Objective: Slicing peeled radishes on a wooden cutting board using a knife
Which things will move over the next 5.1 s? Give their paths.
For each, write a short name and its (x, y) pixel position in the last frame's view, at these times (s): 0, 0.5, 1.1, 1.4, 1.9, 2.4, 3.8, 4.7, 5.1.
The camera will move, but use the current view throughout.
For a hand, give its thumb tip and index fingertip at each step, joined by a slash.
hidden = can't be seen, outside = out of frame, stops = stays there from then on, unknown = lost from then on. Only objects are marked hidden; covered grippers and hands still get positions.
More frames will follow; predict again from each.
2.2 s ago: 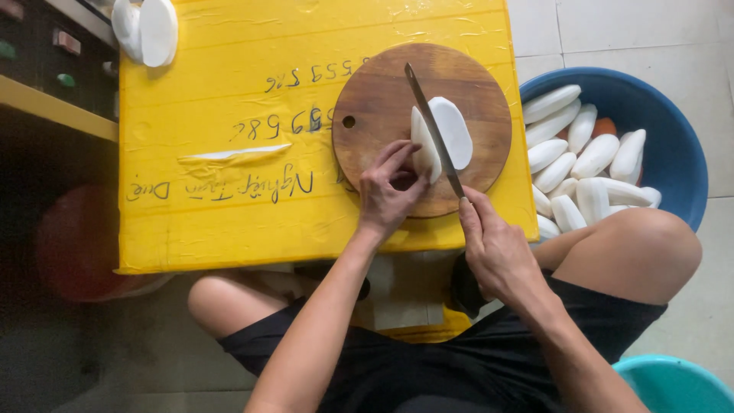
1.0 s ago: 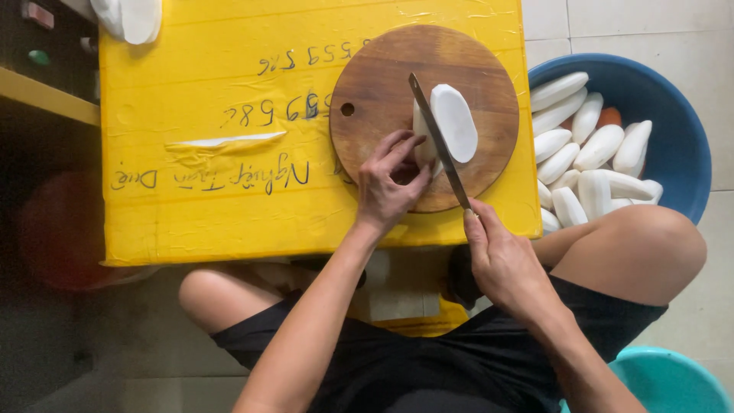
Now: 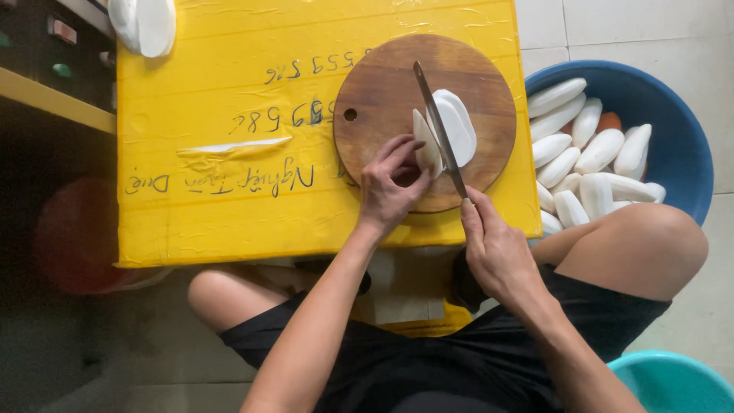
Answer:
knife with wooden handle: (450, 158) (445, 164) (448, 174) (443, 167) (433, 159) (442, 163) (502, 202) (477, 186) (422, 153)
peeled radish piece: (425, 143) (424, 143) (422, 143) (422, 142) (422, 143) (424, 144) (414, 108) stops
stack of radish slices: (454, 128) (454, 128) (454, 128) (454, 128) (454, 128) (454, 128) (455, 133) (443, 98) (252, 57)
left hand: (433, 170)/(422, 141) (432, 169)/(422, 141) (429, 168)/(420, 140) (427, 168)/(421, 140) (429, 170)/(422, 146) (429, 168)/(419, 146) (465, 161)/(438, 138) (453, 117)/(425, 73) (276, 73)/(244, 48)
right hand: (468, 207)/(462, 189) (465, 210)/(458, 191) (470, 220)/(461, 202) (465, 211)/(456, 195) (452, 199)/(444, 187) (462, 200)/(453, 185) (516, 218)/(506, 270) (491, 202)/(492, 256) (443, 174)/(441, 210)

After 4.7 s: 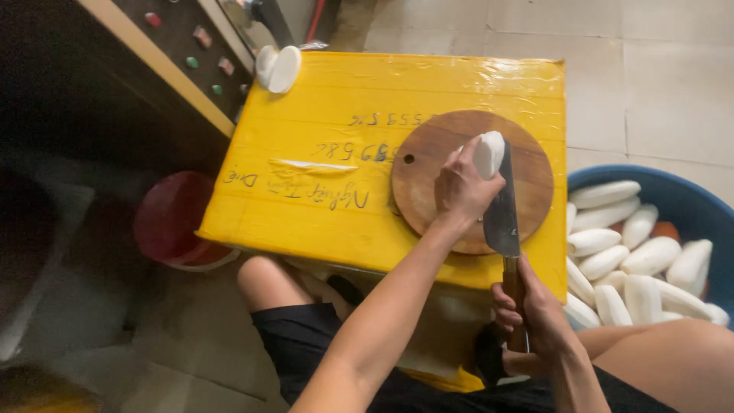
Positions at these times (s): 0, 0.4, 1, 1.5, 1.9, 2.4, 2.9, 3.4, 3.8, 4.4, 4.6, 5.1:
knife with wooden handle: (507, 235) (463, 197) (488, 201) (489, 211) (484, 213) (486, 210) (489, 208) (492, 207) (492, 190) (489, 191) (493, 215) (491, 212)
peeled radish piece: (464, 161) (464, 161) (464, 161) (469, 167) (471, 176) (474, 175) stops
stack of radish slices: (489, 154) (352, 104) (313, 63) (311, 72) stops
left hand: (495, 173)/(478, 136) (362, 117)/(343, 96) (342, 78)/(329, 63) (473, 187)/(469, 165) (470, 197)/(461, 179) (472, 194)/(467, 180) (475, 191)/(466, 182) (480, 187)/(469, 176) stops
right hand: (518, 252)/(511, 303) (478, 217)/(471, 249) (497, 221)/(483, 244) (495, 235)/(486, 249) (492, 245)/(485, 236) (496, 242)/(487, 236) (500, 241)/(491, 234) (503, 239)/(492, 238) (500, 226)/(496, 217) (498, 228)/(493, 218) (502, 250)/(497, 240) (499, 247)/(493, 238)

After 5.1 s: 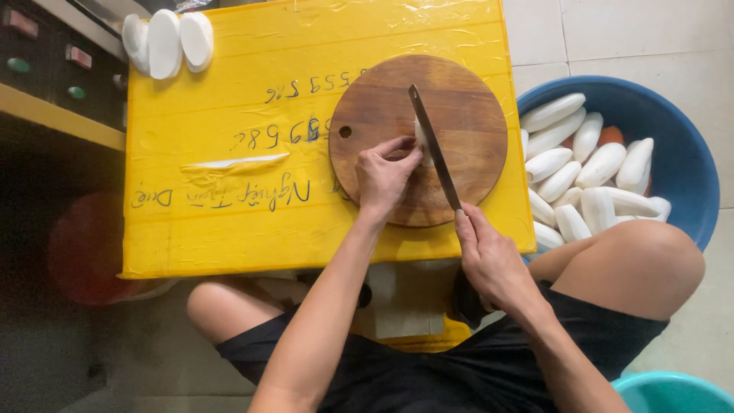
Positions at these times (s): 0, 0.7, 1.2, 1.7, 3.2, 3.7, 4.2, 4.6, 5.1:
knife with wooden handle: (445, 178) (433, 165) (459, 177) (474, 210) (439, 162) (440, 156) (440, 152) (540, 82) outside
peeled radish piece: (422, 140) (422, 133) (424, 140) (435, 136) (147, 94) (143, 91) (139, 87) (138, 93) (138, 93)
left hand: (422, 149)/(412, 138) (420, 153)/(413, 139) (419, 144)/(409, 135) (446, 145)/(429, 122) (151, 107)/(145, 92) (157, 103)/(133, 81) (171, 111)/(113, 75) (317, 86)/(286, 47) (576, 238)/(579, 229)
right hand: (460, 217)/(452, 204) (445, 198)/(439, 188) (473, 211)/(460, 218) (486, 237)/(461, 236) (455, 171)/(456, 218) unknown

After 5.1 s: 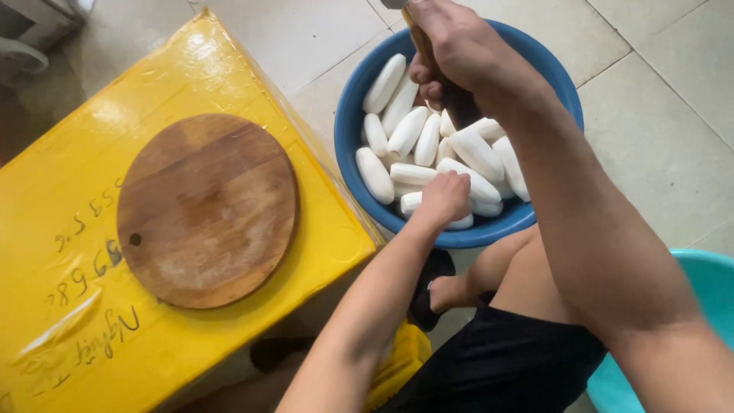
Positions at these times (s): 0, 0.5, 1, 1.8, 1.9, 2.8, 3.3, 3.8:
knife with wooden handle: (411, 23) outside outside outside outside (434, 3) (410, 10) (463, 0)
large peeled radish: hidden hidden hidden (443, 198) (448, 196) (370, 198) (65, 232) (58, 244)
left hand: (462, 196)/(461, 186) (495, 193)/(497, 192) (463, 174)/(457, 171) (434, 216)/(432, 191) (428, 208)/(428, 189) (379, 248)/(342, 208) (101, 236)/(62, 255) (375, 107)/(376, 90)
right hand: outside/(405, 34) outside/(439, 5) outside/(429, 29) outside outside outside/(389, 35) (420, 13)/(429, 41) outside/(455, 13)

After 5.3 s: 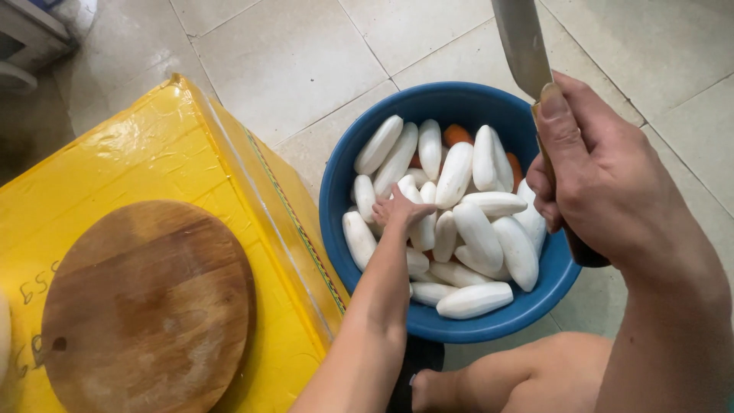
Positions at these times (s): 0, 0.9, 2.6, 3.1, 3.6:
knife with wooden handle: (539, 98) (500, 89) (518, 45) (459, 73) (476, 73)
pair of peeled radishes: hidden hidden (382, 151) (36, 217) (75, 244)
left hand: (436, 205)/(391, 183) (442, 242)/(402, 218) (398, 150)/(346, 73) (56, 234)/(28, 196) (36, 195)/(31, 194)
right hand: (536, 97)/(515, 125) (498, 87)/(490, 125) (527, 80)/(546, 138) (468, 99)/(469, 83) (486, 102)/(488, 80)

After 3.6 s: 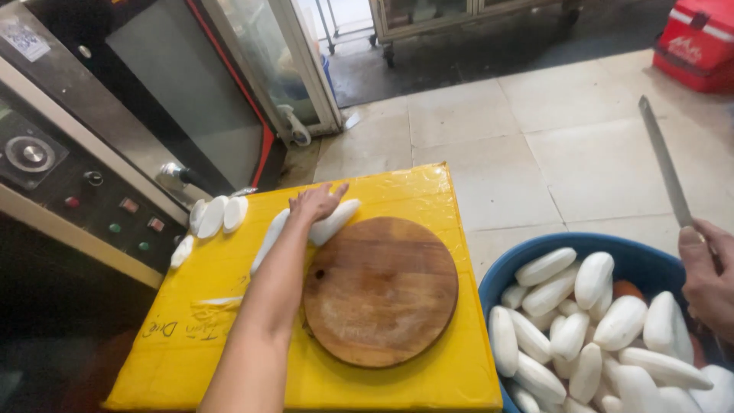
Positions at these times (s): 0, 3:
knife with wooden handle: (681, 212) (609, 199)
pair of peeled radishes: (331, 220) (315, 218)
left hand: (347, 184)/(331, 185) (302, 289)/(286, 267)
right hand: (688, 230)/(690, 222) (601, 223)/(605, 218)

